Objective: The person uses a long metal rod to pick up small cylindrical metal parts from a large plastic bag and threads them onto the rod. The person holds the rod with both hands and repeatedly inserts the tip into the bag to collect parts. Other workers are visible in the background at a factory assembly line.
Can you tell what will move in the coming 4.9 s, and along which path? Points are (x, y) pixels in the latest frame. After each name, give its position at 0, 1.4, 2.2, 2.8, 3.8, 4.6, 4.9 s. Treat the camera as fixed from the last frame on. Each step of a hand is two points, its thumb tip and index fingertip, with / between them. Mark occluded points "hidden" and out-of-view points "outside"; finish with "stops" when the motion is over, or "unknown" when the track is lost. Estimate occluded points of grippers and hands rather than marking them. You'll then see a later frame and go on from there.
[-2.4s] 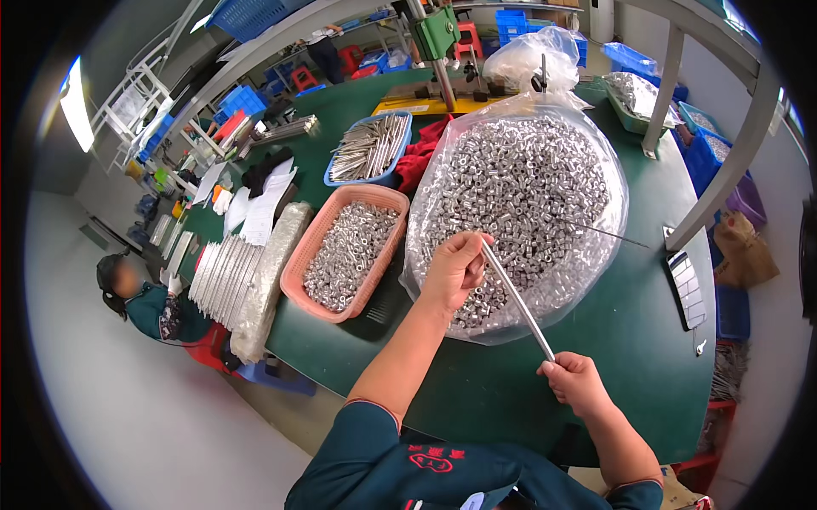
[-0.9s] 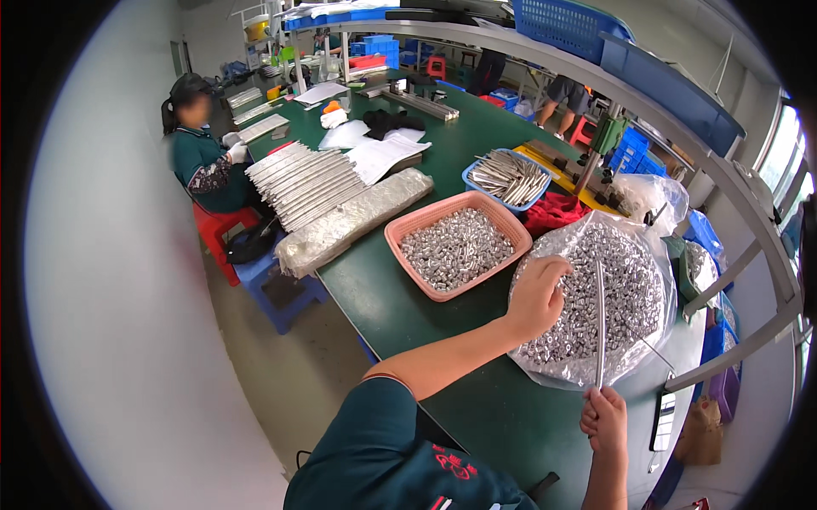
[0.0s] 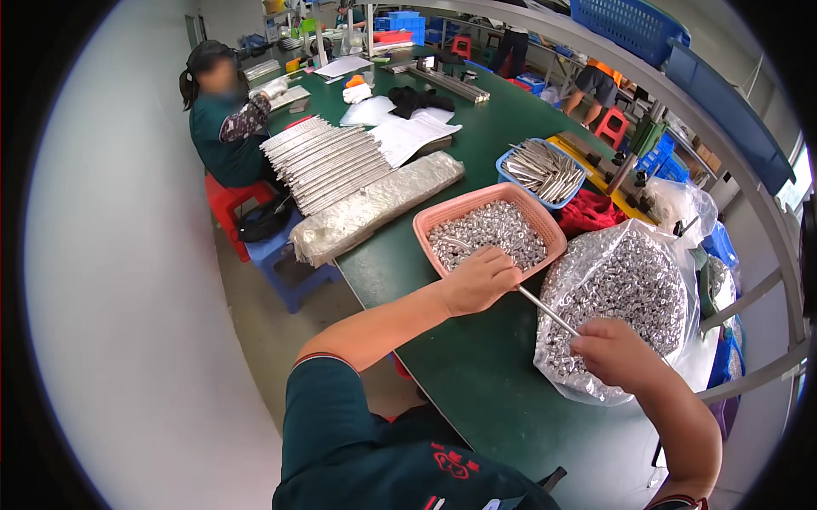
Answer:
long metal rod: (530, 296) (614, 375) (613, 378) (614, 379) (602, 378) stops
left hand: (511, 289)/(516, 281) (601, 342)/(621, 315) (460, 367)/(439, 375) (345, 449)/(340, 456) (344, 443)/(337, 448) (608, 339)/(616, 317) (601, 337)/(606, 328)
right hand: (576, 344)/(581, 358) (599, 430)/(590, 438) (597, 432)/(591, 441) (601, 434)/(596, 443) (591, 435)/(587, 444) stops

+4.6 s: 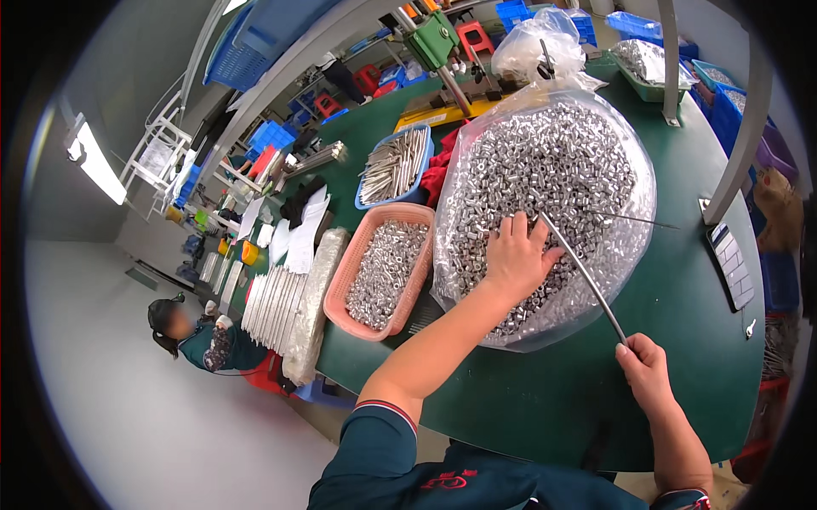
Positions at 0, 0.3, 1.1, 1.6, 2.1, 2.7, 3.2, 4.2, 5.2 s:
long metal rod: (588, 279) (587, 283) (564, 286) (567, 291) (566, 282) (566, 277) (565, 277) (569, 286) (567, 286)
handful of small metal cylinders: (517, 236) (526, 249) (485, 246) (499, 260) (502, 256) (505, 253) (501, 252) (495, 252) (497, 261)
left hand: (555, 249)/(542, 222) (552, 251)/(548, 237) (475, 217)/(494, 225) (508, 228)/(514, 242) (499, 221)/(516, 232) (497, 218)/(516, 228) (498, 222)/(516, 227) (484, 214)/(517, 222) (504, 224)/(529, 247)
right hand: (620, 349)/(623, 360) (619, 351)/(623, 363) (604, 348)/(602, 359) (616, 342)/(623, 341) (618, 340)/(624, 337) (610, 333)/(616, 330) (606, 337)/(611, 337) (608, 345)/(609, 348) (616, 340)/(621, 340)

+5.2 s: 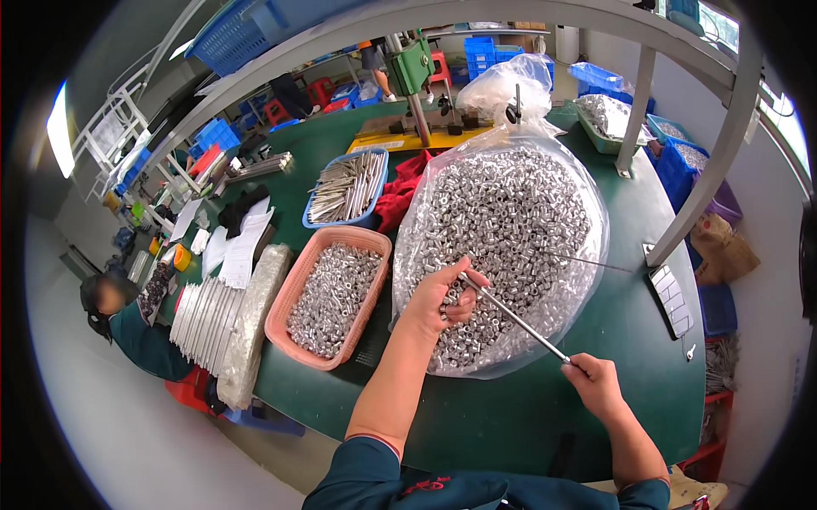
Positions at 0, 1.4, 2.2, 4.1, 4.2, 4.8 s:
handful of small metal cylinders: (453, 295) (456, 292) (455, 293) (429, 275) (425, 272) (443, 271)
left hand: (461, 259)/(486, 283) (464, 258)/(477, 264) (465, 261)/(480, 265) (429, 248)/(444, 248) (422, 246)/(435, 244) (433, 251)/(445, 248)
right hand: (565, 368)/(569, 368) (563, 370)/(562, 376) (561, 367)/(563, 371) (559, 371)/(554, 380) (559, 371)/(554, 380) (557, 376)/(552, 386)

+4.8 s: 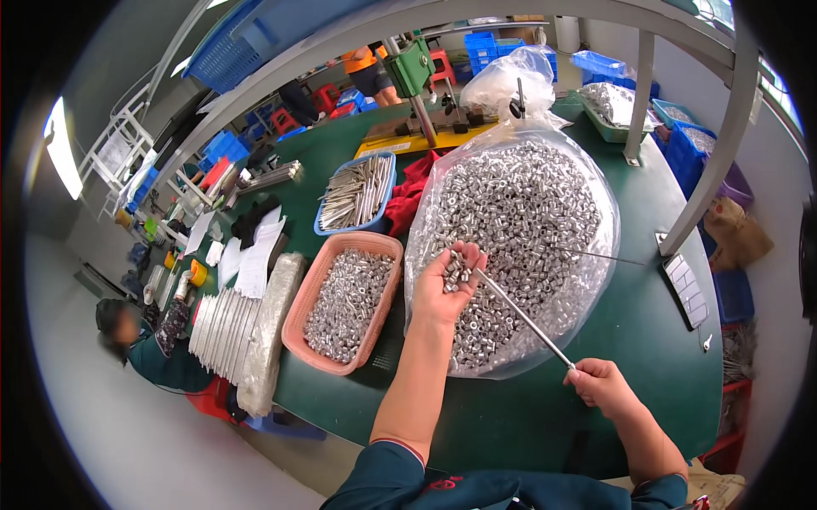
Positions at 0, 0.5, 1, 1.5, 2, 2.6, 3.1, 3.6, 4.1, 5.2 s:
handful of small metal cylinders: (454, 272) (458, 271) (454, 274) (454, 277) (465, 280) (479, 283) (470, 281) (460, 276) (452, 275) (460, 278)
left hand: (444, 252)/(455, 248) (444, 248)/(454, 246) (437, 250)/(450, 245) (443, 249)/(455, 248) (454, 250)/(466, 252) (477, 258)/(482, 257) (466, 256)/(473, 255) (453, 251)/(460, 249) (444, 246)/(453, 246) (452, 249)/(462, 249)

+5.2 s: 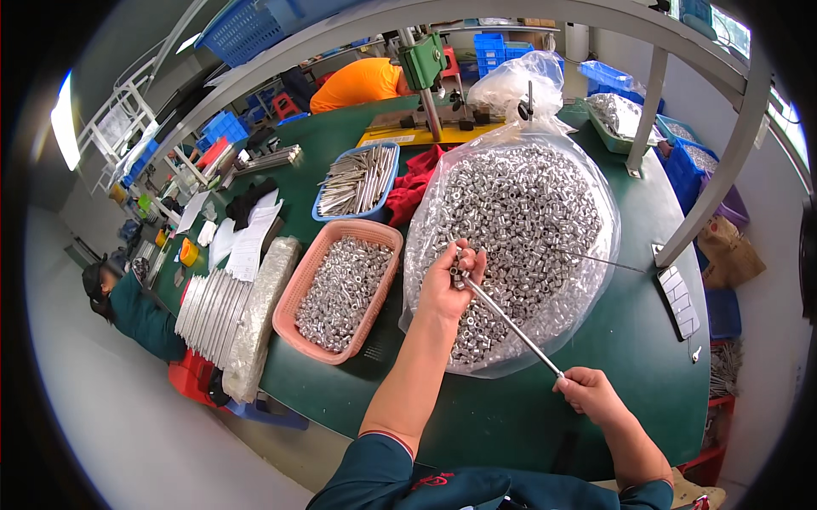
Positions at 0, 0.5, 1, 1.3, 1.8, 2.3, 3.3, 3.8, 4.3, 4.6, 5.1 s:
long metal rod: (516, 329) (518, 334) (542, 336) (529, 322) (531, 315) (525, 318) (536, 331) (529, 329) (520, 325) stops
handful of small metal cylinders: (460, 273) (462, 277) (480, 295) (472, 276) (461, 271) (458, 271) (466, 281) stops
left hand: (454, 243)/(463, 244) (460, 243)/(472, 245) (496, 260)/(505, 265) (477, 246)/(488, 249) (459, 243)/(468, 244) (457, 244)/(464, 246) (472, 249)/(479, 252) (471, 248)/(481, 250) (476, 252)/(485, 254) (487, 257)/(496, 259) (479, 255)/(487, 257)
right hand: (560, 382)/(557, 391) (566, 381)/(565, 386) (601, 368)/(606, 361) (584, 360)/(588, 357) (574, 362)/(574, 364) (574, 365)/(577, 366) (590, 366)/(596, 359) (584, 367)/(588, 364) (576, 370)/(579, 366) (577, 367)/(580, 364) (571, 370)/(576, 368)

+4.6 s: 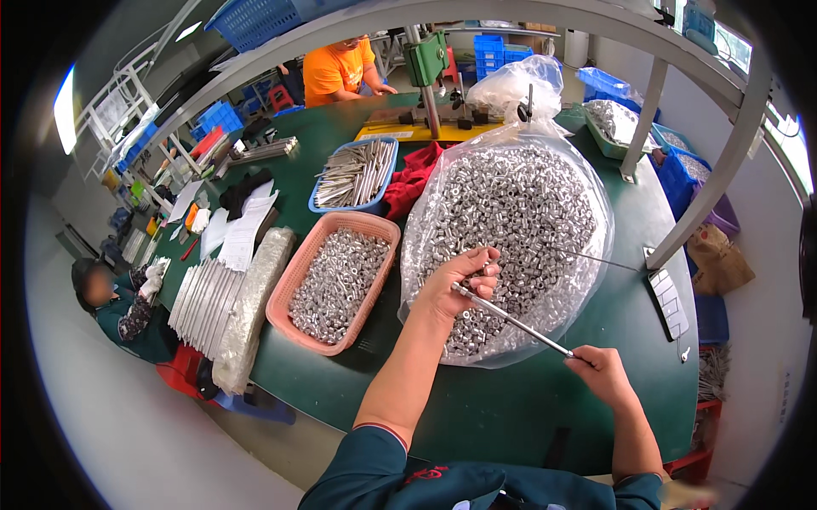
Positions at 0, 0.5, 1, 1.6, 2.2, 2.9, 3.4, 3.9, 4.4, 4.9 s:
long metal rod: (516, 321) (514, 323) (516, 314) (513, 323) (537, 328) (510, 319) (513, 325) (513, 314) (514, 314) (527, 302)
handful of small metal cylinders: (470, 280) (465, 278) (454, 264) (453, 275) (473, 285) (463, 268) (471, 277) (467, 269) (475, 271) (479, 275)
left hand: (484, 252)/(493, 255) (475, 251)/(483, 253) (453, 241)/(461, 240) (459, 244)/(465, 244) (484, 256)/(492, 260) (466, 245)/(475, 246) (480, 254)/(490, 255) (455, 237)/(471, 248) (461, 242)/(475, 250) (467, 247)/(488, 253)
right hand: (570, 363)/(573, 361) (564, 365)/(569, 364) (562, 364)/(560, 370) (563, 366)/(566, 365) (589, 358)/(600, 359) (556, 366)/(556, 367) (559, 371)/(558, 373) (554, 365)/(553, 374) (547, 364)/(545, 379) (553, 356)/(550, 367)

